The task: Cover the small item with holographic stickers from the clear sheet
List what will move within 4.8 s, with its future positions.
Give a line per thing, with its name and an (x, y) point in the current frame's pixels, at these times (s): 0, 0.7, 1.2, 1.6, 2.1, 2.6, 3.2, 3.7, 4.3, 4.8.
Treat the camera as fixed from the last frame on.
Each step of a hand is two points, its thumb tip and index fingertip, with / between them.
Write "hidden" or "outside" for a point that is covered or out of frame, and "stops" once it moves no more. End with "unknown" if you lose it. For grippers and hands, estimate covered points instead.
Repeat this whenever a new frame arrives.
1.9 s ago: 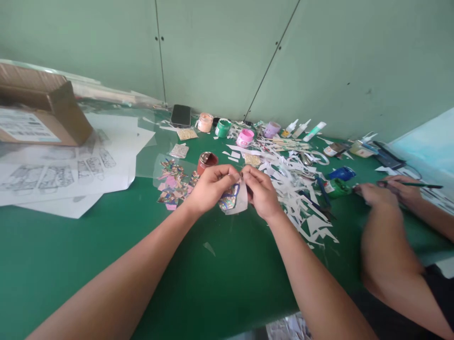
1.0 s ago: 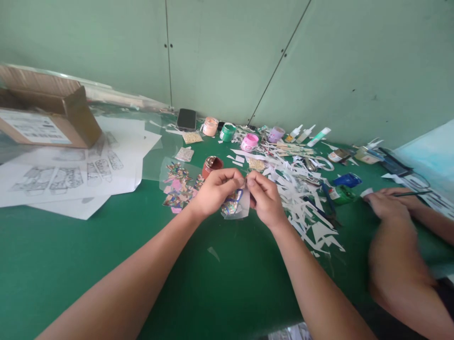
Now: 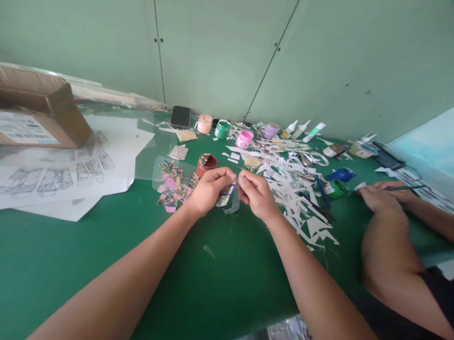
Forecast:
small holographic mosaic piece with blue lines: (225, 196) (229, 191) (229, 187) (225, 190) (228, 189) (226, 184) (233, 184) (233, 196) stops
clear film offcut: (234, 202) (233, 218) stops
left hand: (240, 175)/(231, 185) (234, 170)/(228, 179) (232, 167)/(226, 177) (231, 170)/(225, 178) (235, 171)/(226, 179) (232, 171)/(226, 177) (233, 172)/(229, 177) (244, 176)/(233, 187) (238, 175)/(232, 186) (240, 174)/(231, 185)
right hand: (238, 174)/(244, 191) (243, 168)/(237, 181) (237, 174)/(227, 175) (234, 176)/(226, 180) (237, 175)/(227, 178) (235, 174)/(226, 177) (240, 170)/(235, 176) (239, 170)/(244, 187) stops

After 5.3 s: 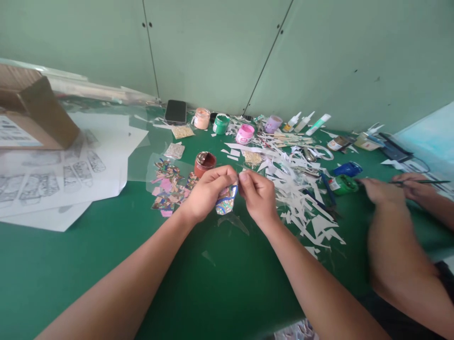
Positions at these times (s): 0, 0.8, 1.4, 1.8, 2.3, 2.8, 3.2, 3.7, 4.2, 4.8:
small holographic mosaic piece with blue lines: (226, 200) (228, 201) (226, 202) (226, 184) (236, 175) (228, 182) (229, 185) (235, 196) (233, 201) (230, 202)
thin craft knife: hidden hidden hidden hidden (257, 170) (255, 163) (243, 172) (250, 170) (243, 174) (242, 178)
left hand: (238, 176)/(231, 188) (240, 178)/(232, 188) (238, 177)/(229, 189) (232, 165)/(227, 176) (237, 173)/(233, 169) (241, 173)/(235, 178) (239, 169)/(237, 177) (243, 177)/(236, 187) (245, 176)/(233, 190) (244, 181)/(235, 190)
right hand: (242, 171)/(246, 193) (242, 171)/(248, 194) (241, 172)/(246, 195) (226, 190)/(228, 208) (243, 169)/(247, 177) (255, 167)/(247, 178) (243, 171)/(245, 185) (238, 177)/(246, 184) (244, 174)/(248, 193) (243, 175)/(246, 195)

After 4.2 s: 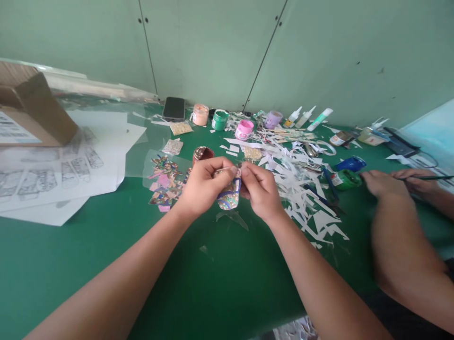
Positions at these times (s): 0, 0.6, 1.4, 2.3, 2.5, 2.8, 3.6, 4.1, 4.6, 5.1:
small holographic mosaic piece with blue lines: (229, 195) (226, 196) (224, 197) (226, 196) (229, 189) (238, 182) (238, 166) (226, 182) (187, 172) hidden
clear sheet with holographic stickers: (165, 180) (165, 180) (165, 180) (165, 180) (165, 180) (165, 180) (165, 180) (169, 187) (168, 188) (168, 198)
thin craft knife: (240, 167) (239, 171) hidden hidden (244, 164) (253, 162) (257, 165) (244, 181) (204, 167) (195, 197)
left hand: (241, 169)/(229, 183) (240, 174)/(231, 183) (239, 175)/(229, 184) (240, 171)/(227, 182) (238, 165)/(228, 178) (238, 165)/(233, 174) (169, 154)/(159, 127) (155, 161)/(153, 153) (158, 164)/(151, 154) (160, 160)/(145, 147)
right hand: (240, 167)/(245, 187) (239, 168)/(243, 189) (237, 171)/(242, 192) (236, 173)/(243, 195) (245, 163)/(244, 184) (238, 163)/(240, 166) (246, 160)/(251, 171) (234, 179)/(240, 187) (193, 164)/(197, 174) (178, 203)/(183, 211)

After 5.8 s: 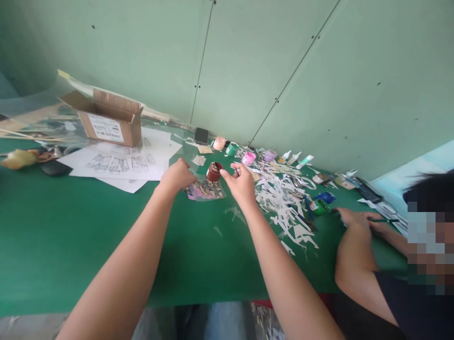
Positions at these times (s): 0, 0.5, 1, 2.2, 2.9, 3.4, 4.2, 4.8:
clear sheet with holographic stickers: (204, 189) (211, 192) stops
small red-brown jar: (214, 172) (215, 173) (238, 172) (241, 169) stops
thin craft knife: (236, 172) hidden hidden (216, 178) (234, 171) (228, 177) (218, 185) (217, 177)
left hand: (191, 181)/(187, 167) (199, 181)/(201, 182) (208, 181)/(205, 177) (205, 180)/(208, 178) (206, 179)/(208, 178) (204, 179)/(207, 177) stops
right hand: (221, 172)/(228, 168) (207, 176)/(216, 170) (232, 177)/(242, 170) (216, 179)/(212, 176) (232, 173)/(226, 171) (219, 176)/(215, 184) (217, 186)/(215, 184) (218, 180)/(216, 177)

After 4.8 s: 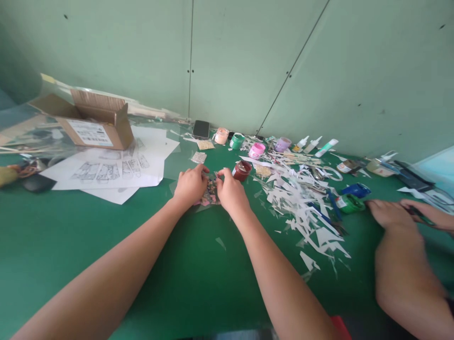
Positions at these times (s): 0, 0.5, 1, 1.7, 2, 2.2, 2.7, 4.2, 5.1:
thin craft knife: (219, 177) (221, 178) (231, 172) (229, 181) (234, 169) (237, 167) (240, 164) (225, 176) (236, 171)
right hand: (219, 180)/(217, 176) (216, 181)/(215, 174) (226, 172)/(224, 174) (228, 182)/(224, 179) (230, 169)/(225, 173) (232, 165)/(231, 174) (242, 156)/(238, 175) (220, 178)/(218, 173) (234, 175)/(227, 170)

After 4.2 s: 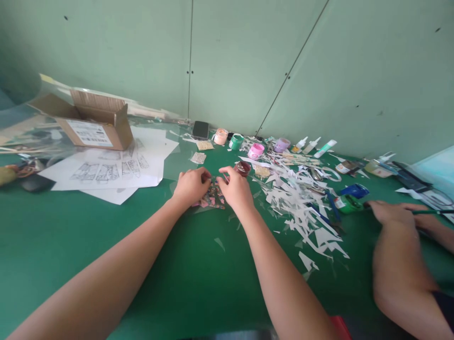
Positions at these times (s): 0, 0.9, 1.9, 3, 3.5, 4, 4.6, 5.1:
thin craft knife: (224, 177) (235, 171) (217, 178) (217, 180) (218, 180) (218, 184) (221, 186) (223, 187)
right hand: (219, 178)/(217, 173) (233, 175)/(226, 171) (216, 183)/(213, 178) (217, 183)/(212, 179) (216, 184)/(212, 180) (217, 188)/(212, 185) (219, 190)/(213, 190) (220, 191)/(215, 191)

